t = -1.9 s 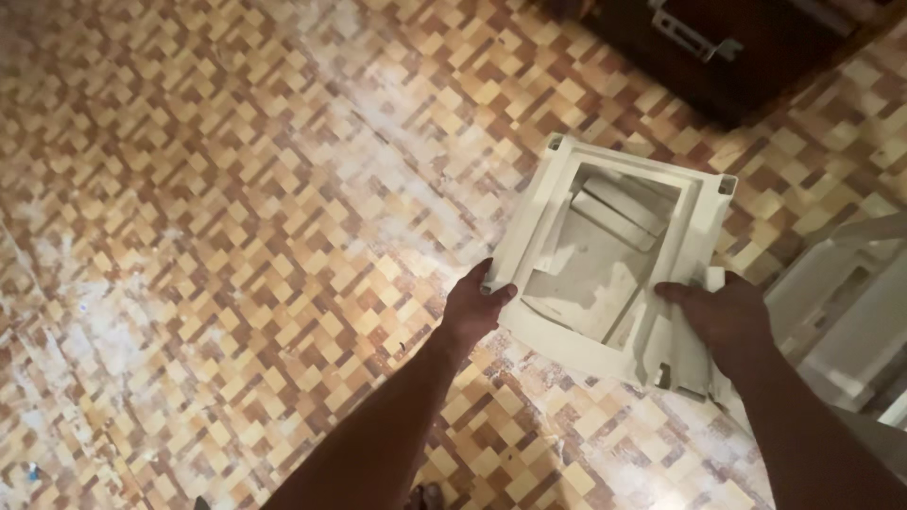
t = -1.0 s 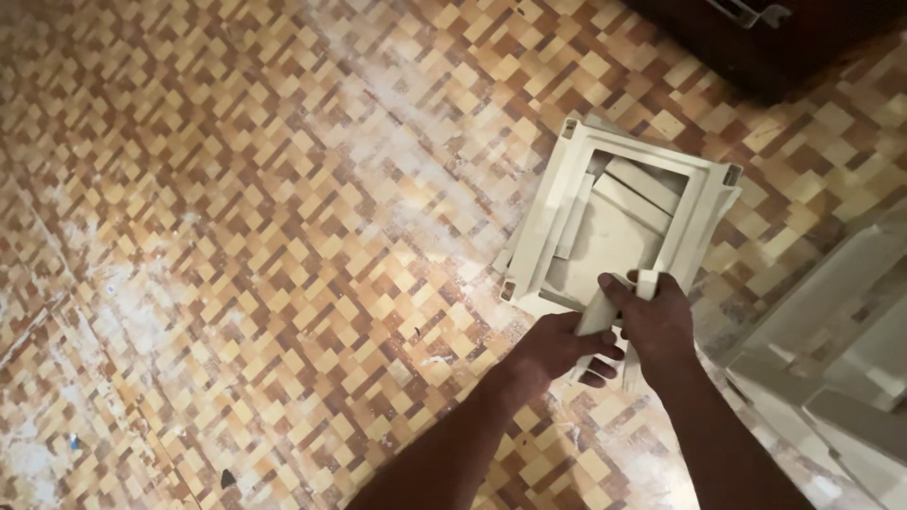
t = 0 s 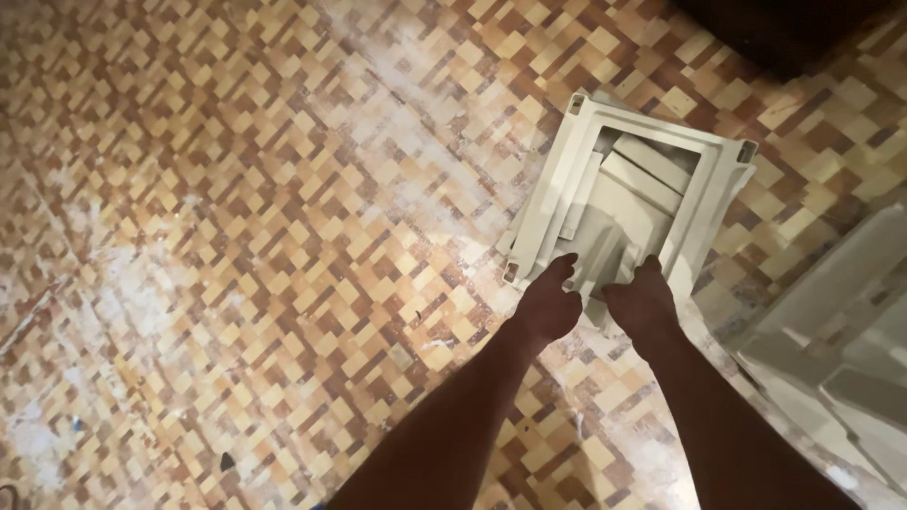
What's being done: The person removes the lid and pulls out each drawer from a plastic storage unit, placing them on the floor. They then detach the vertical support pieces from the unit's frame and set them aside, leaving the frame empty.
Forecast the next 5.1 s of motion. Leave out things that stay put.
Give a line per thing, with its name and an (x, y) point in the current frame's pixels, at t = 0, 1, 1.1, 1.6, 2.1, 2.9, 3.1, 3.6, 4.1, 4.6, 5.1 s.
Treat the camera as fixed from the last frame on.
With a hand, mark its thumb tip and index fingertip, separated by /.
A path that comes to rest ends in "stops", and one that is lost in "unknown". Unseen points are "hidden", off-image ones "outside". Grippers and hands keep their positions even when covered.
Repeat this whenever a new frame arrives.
left hand: (573, 296)/(576, 254) outside unknown

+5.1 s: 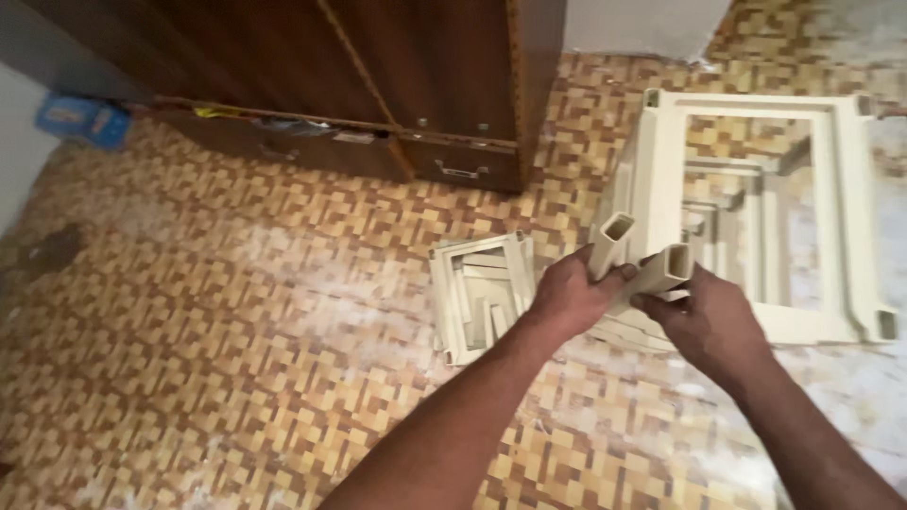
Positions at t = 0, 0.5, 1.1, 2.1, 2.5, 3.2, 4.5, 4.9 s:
cream plastic support post: (608, 251) (567, 284) (574, 271) (567, 277) (516, 288) (466, 310) hidden (498, 338)
cream plastic support post: (658, 272) (634, 277) (622, 297) (612, 300) (571, 328) (487, 338) hidden (491, 343)
left hand: (636, 269)/(621, 262) (595, 300)/(600, 283) (591, 294)/(598, 290) (588, 296)/(595, 286) (547, 303)/(549, 301) (479, 326)/(466, 311) (506, 338)/(493, 319) (593, 359)/(570, 301)
right hand: (638, 298)/(656, 278) (613, 310)/(625, 290) (601, 314)/(610, 291) (594, 306)/(611, 284) (556, 336)/(586, 318) (487, 349)/(499, 332) (521, 345)/(524, 323) (674, 367)/(699, 385)

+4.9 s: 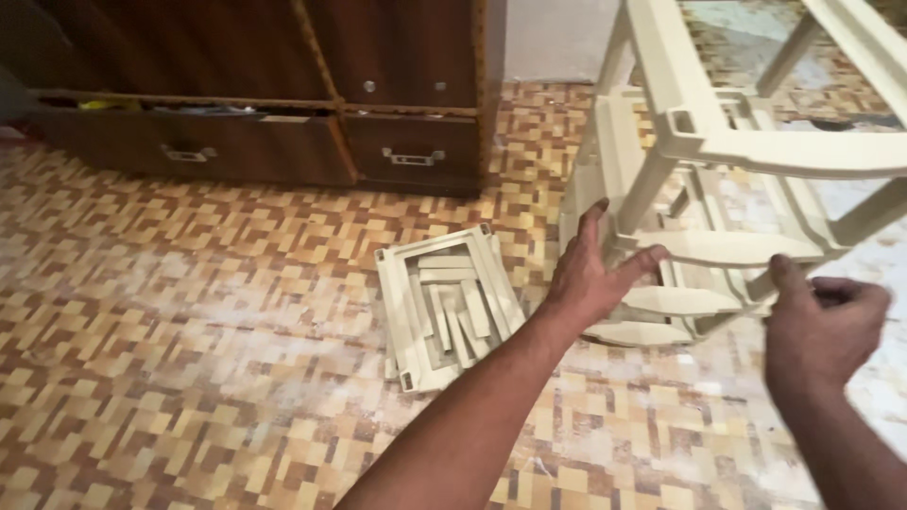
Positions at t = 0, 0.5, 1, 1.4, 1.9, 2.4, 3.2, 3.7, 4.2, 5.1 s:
cream plastic drawer unit frame: (730, 177) (739, 198) (779, 214) (811, 221) (834, 255) (842, 257) (846, 253) (848, 260) (856, 256) (900, 257)
left hand: (667, 254)/(603, 200) (651, 239)/(624, 209) (661, 252)/(636, 218) (664, 261)/(644, 228) (694, 196)/(688, 165) (745, 189)/(693, 169) (740, 209)/(697, 192) (748, 209)/(716, 205) (750, 211)/(714, 201) (756, 261)/(742, 215)
right hand: (779, 267)/(822, 292) (833, 227)/(848, 226) (870, 275)/(896, 276) (900, 311)/outside outside outside outside outside outside (796, 281)/(811, 208)

